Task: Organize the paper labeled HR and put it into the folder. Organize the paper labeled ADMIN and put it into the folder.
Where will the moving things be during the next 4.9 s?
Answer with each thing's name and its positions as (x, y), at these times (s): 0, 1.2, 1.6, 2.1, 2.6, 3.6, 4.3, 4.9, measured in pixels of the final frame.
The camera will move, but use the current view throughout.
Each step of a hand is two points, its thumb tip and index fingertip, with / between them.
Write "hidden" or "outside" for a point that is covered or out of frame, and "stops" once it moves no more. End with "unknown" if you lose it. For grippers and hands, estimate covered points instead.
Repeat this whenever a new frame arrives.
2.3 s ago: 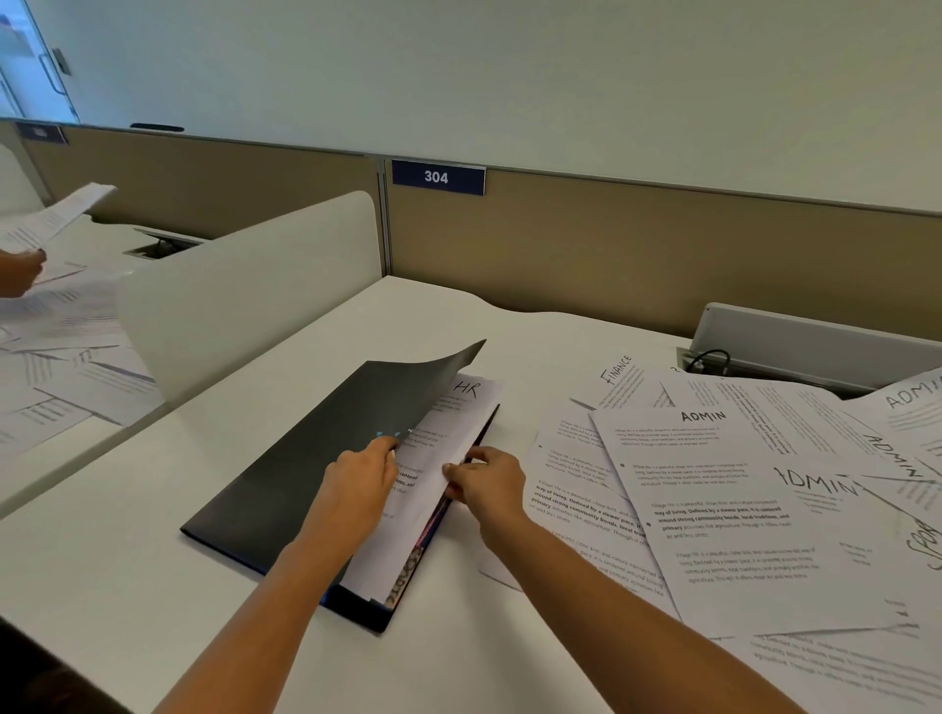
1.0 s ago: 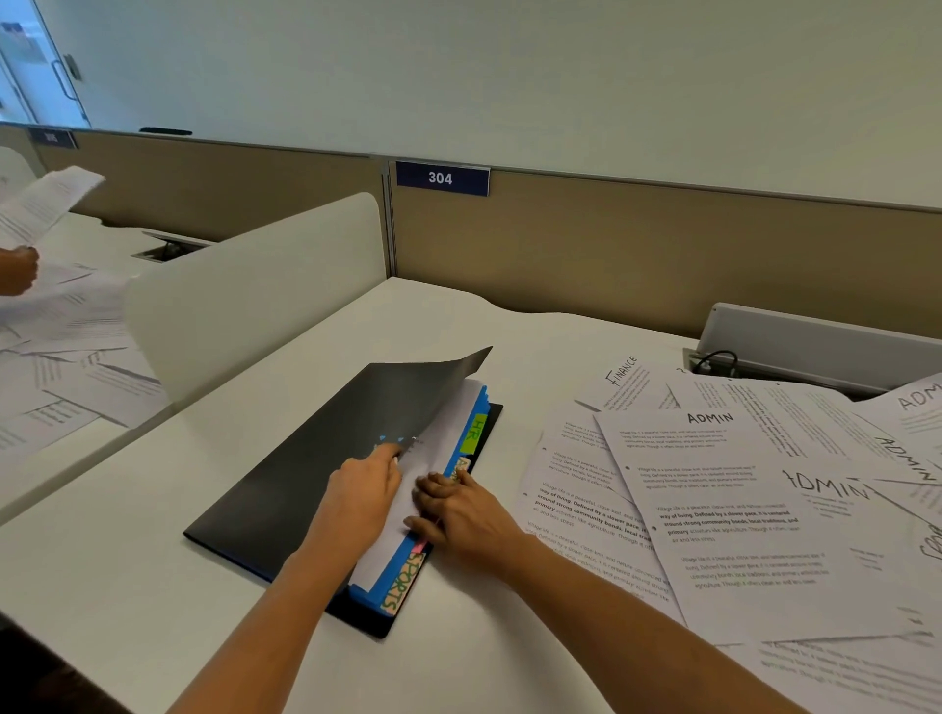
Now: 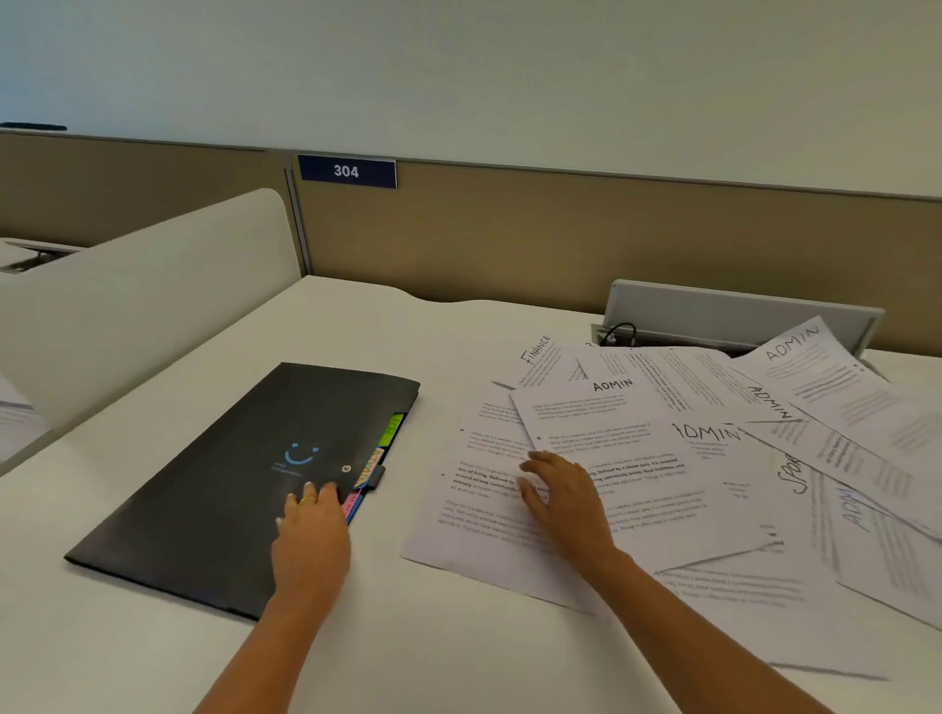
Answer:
stack of papers labeled ADMIN: (626, 464) (615, 471) (601, 468) (531, 487) (556, 508) (622, 480) (576, 502) (582, 505)
sheet labeled ADMIN in blue ink: (890, 545) (890, 545) (890, 545) (890, 545) (890, 545) (890, 545) outside (866, 710)
sheet labeled SPORTS: (798, 486) (798, 486) (798, 486) (798, 486) (798, 486) (798, 486) (720, 518) (726, 598)
left hand: (327, 506)/(328, 488) (557, 555)/(509, 493) (540, 483)/(515, 473) (487, 512)/(475, 490) (503, 523)/(500, 505) (556, 475)/(563, 465) (523, 498)/(523, 480) (527, 501)/(529, 485)
right hand: (519, 479)/(519, 467) (683, 532)/(720, 512) (695, 519)/(690, 505) (710, 557)/(717, 521) (723, 558)/(773, 542) (723, 490)/(696, 480) (758, 527)/(732, 495) (805, 554)/(866, 557)

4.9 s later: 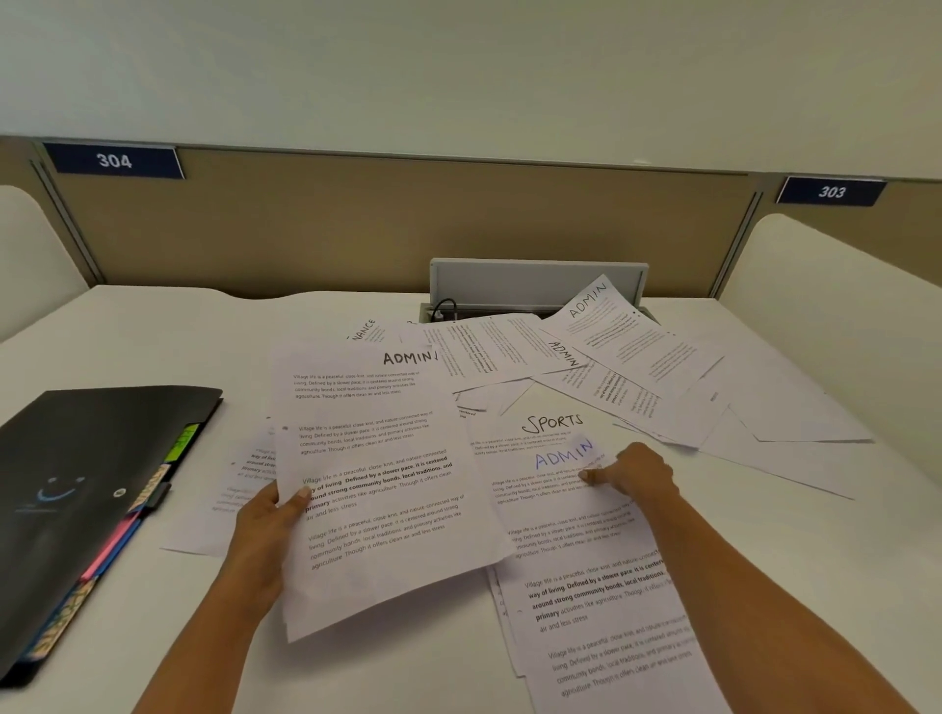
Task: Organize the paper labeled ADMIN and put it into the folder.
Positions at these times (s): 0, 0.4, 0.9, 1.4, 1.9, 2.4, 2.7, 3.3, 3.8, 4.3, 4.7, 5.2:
stack of papers labeled ADMIN: (380, 478) (377, 475) (410, 456) (327, 464) (309, 470) (319, 478) (318, 477) (345, 495) (345, 435) (404, 424) (421, 437) (422, 452)
sheet labeled ADMIN in blue ink: (603, 589) (613, 556) (526, 485) (402, 566) hidden hidden hidden hidden hidden hidden hidden hidden
sheet labeled ADMIN: (493, 349) (493, 349) (493, 349) (493, 349) (493, 349) (469, 337) (451, 340) (344, 452) (371, 402) (460, 382) (479, 390) (453, 413)
sheet labeled ADMIN: (633, 343) (633, 343) (633, 343) (633, 343) (633, 343) (633, 343) (633, 343) (633, 343) (633, 343) (633, 343) (622, 343) (580, 337)
left hand: (312, 487)/(318, 470) (306, 484)/(312, 469) (332, 462)/(348, 451) (264, 480)/(268, 456) (249, 483)/(249, 454) (250, 487)/(248, 462) (250, 491)/(246, 466) (287, 491)/(287, 469) (284, 465)/(278, 419) (363, 447)/(351, 410) (376, 460)/(372, 428) (374, 473)/(354, 438)
right hand: (572, 477)/(619, 469) (626, 423)/(625, 429) (541, 375)/(527, 373) (461, 387)/(459, 390) (427, 403)/(442, 370) (447, 391)/(437, 396) (433, 378)/(426, 371) (447, 477)/(428, 470) (576, 408)/(570, 396) (631, 392)/(647, 379) (646, 392)/(641, 390) (564, 364)/(563, 351)

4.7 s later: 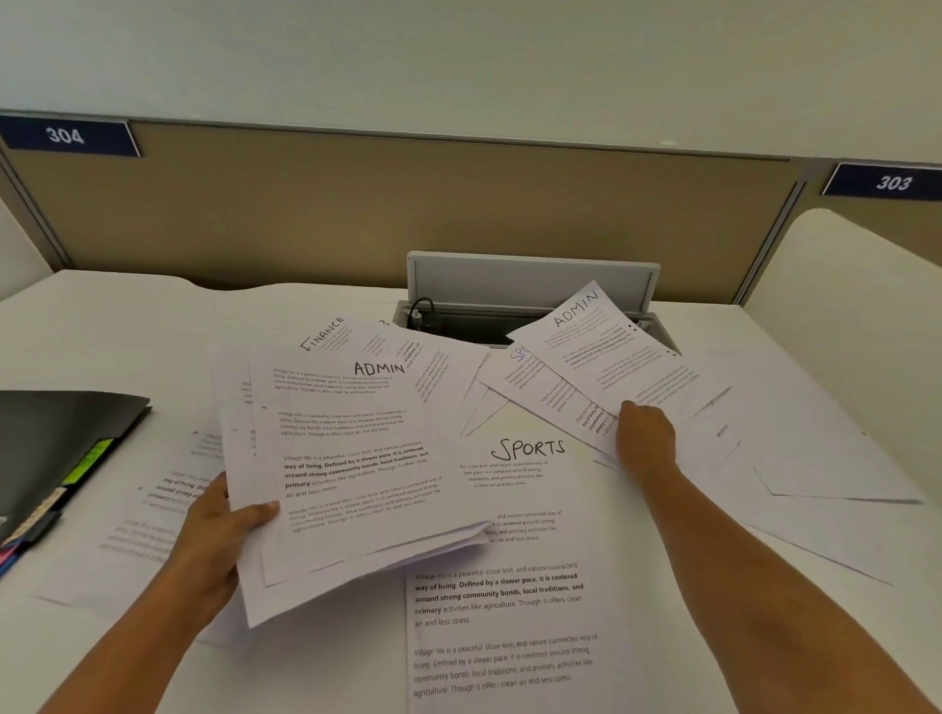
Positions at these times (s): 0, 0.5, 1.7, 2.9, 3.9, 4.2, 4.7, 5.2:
black folder with colored tabs: (44, 449) (44, 449) (44, 449) (44, 449) (44, 449) (44, 449) (44, 449) outside
stack of papers labeled ADMIN: (346, 474) (347, 492) (321, 439) (275, 417) (160, 436) (191, 457) (162, 478) (133, 518)
sheet labeled ADMIN: (356, 456) (348, 475) hidden hidden hidden hidden hidden hidden
sheet labeled ADMIN: (618, 358) (558, 354) (360, 391) hidden hidden hidden hidden hidden
left hand: (283, 504)/(284, 463) (278, 520)/(267, 472) (174, 461)/(235, 433) (212, 474)/(201, 449) outside outside outside outside
right hand: (637, 422)/(633, 419) (528, 392)/(531, 375) (402, 430)/(404, 414) (324, 487)/(336, 449) (218, 452)/(227, 446) (224, 473)/(236, 462) (207, 483)/(213, 474) (177, 513)/(179, 507)

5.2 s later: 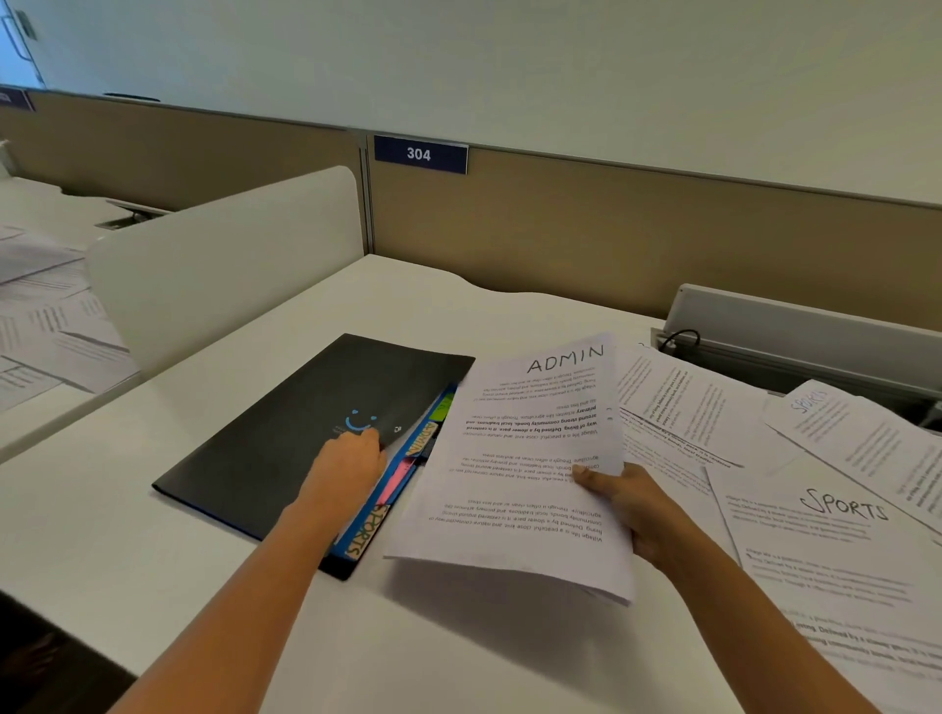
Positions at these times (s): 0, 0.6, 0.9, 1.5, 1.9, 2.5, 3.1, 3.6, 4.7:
stack of papers labeled ADMIN: (527, 464) (535, 466) (529, 466) (532, 469) (537, 470) (543, 468) (527, 455) (454, 452) (444, 481)
left hand: (384, 444)/(370, 445) (392, 451)/(368, 454) (382, 437)/(370, 441) (399, 451)/(381, 433) (403, 445)/(396, 442) (425, 425)/(381, 407) (380, 397)/(374, 418) (400, 392)/(396, 415) (397, 435)/(394, 442)
right hand: (568, 470)/(561, 465) (576, 477)/(570, 471) (573, 473)/(564, 465) (577, 479)/(569, 471) (582, 476)/(575, 470) (585, 473)/(578, 467) (577, 465)/(568, 458) (496, 448)/(490, 437) (481, 488)/(490, 462)

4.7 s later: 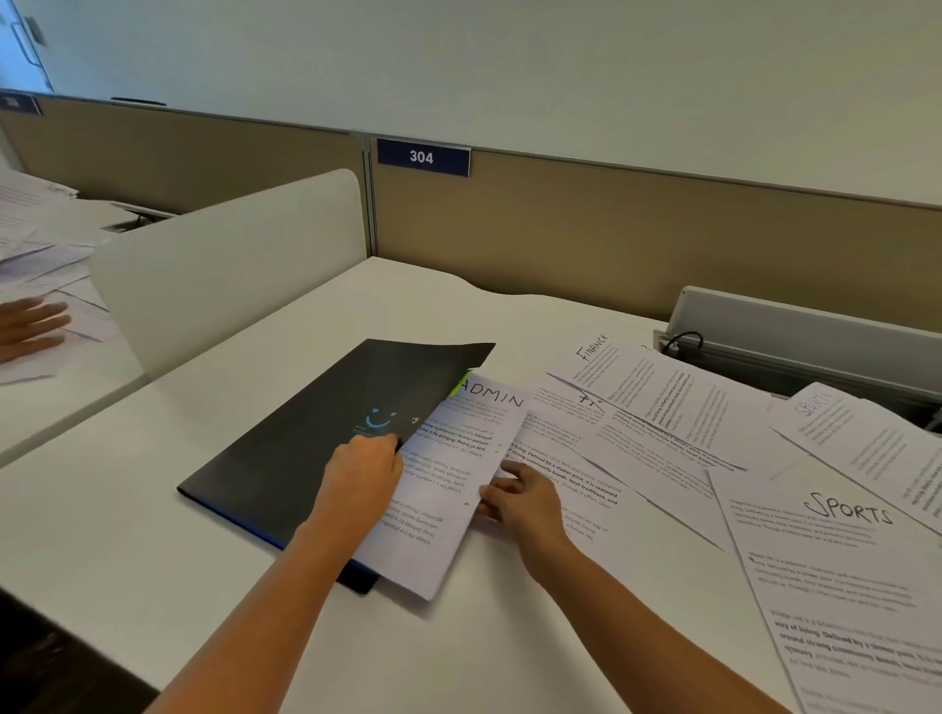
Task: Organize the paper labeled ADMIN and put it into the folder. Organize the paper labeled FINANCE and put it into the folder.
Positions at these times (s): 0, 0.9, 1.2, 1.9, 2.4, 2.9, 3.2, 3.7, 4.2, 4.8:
papers labeled FINANCE: (574, 493) (574, 493) (542, 479) (626, 537) (658, 522) (666, 501) (679, 505) (689, 478) (747, 523) (722, 561)
sheet labeled FINANCE: (670, 397) (670, 397) (670, 397) (670, 397) (670, 397) (695, 399) (703, 410) (713, 403) (722, 404) (645, 497)
left hand: (398, 437)/(395, 444) (411, 448)/(402, 447) (421, 466)/(404, 467) (558, 548)/(515, 479) (548, 519)/(486, 471) (541, 522)/(483, 465) (547, 526)/(484, 468) (519, 455)/(499, 439) (557, 495)/(549, 476) (556, 523)/(550, 495)
right hand: (482, 491)/(491, 464) (449, 468)/(445, 448) (542, 495)/(535, 484) (626, 567)/(605, 548) (709, 492)/(702, 467) (719, 466)/(720, 447) (748, 471)/(738, 473) (787, 471)/(774, 470) (693, 476)/(681, 459) (616, 539)/(593, 540)

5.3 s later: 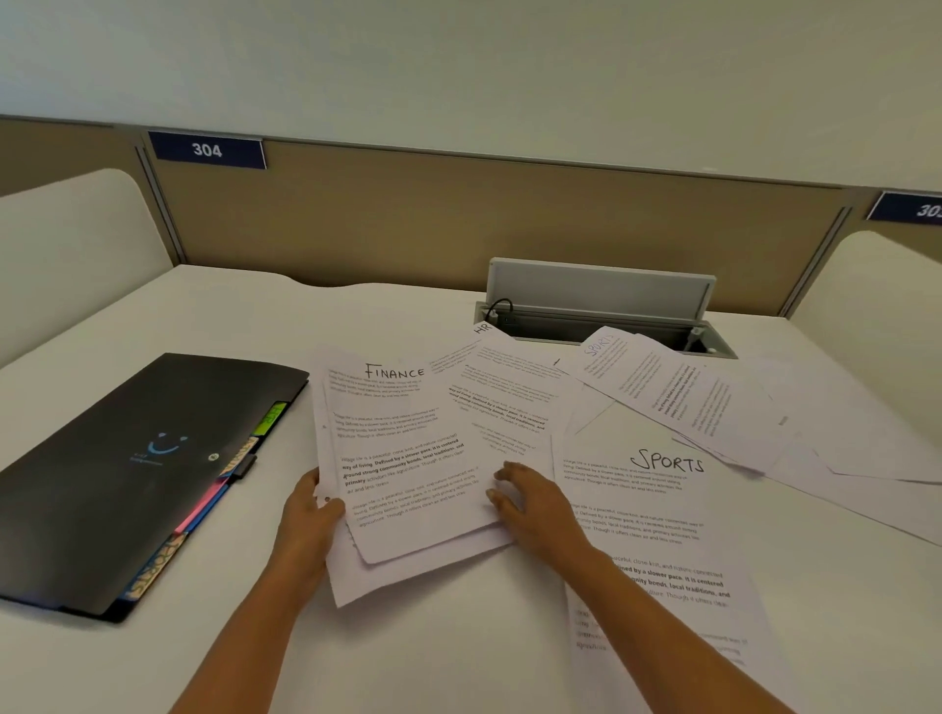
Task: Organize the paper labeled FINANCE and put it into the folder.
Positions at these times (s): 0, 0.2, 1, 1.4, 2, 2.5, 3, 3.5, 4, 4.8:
papers labeled FINANCE: (412, 486) (418, 477) (392, 419) (401, 396) (394, 434) (385, 430) (354, 441) (364, 444) (364, 443) (355, 455)
left hand: (345, 500)/(341, 466) (341, 497)/(341, 456) (367, 494)/(356, 445) (346, 471)/(345, 448) (257, 508)/(273, 490) (183, 518)/(142, 486) (189, 515)/(144, 492) (191, 512)/(152, 490) (172, 501)/(156, 512) (198, 502)/(153, 521)
right hand: (491, 487)/(494, 467) (489, 458)/(506, 434) (449, 449)/(450, 431) (454, 428)/(448, 421) (437, 455)/(443, 443) (418, 455)/(422, 448) (397, 465)/(401, 458) (402, 466)/(405, 459) (402, 467)/(407, 459) (390, 468)/(390, 460)

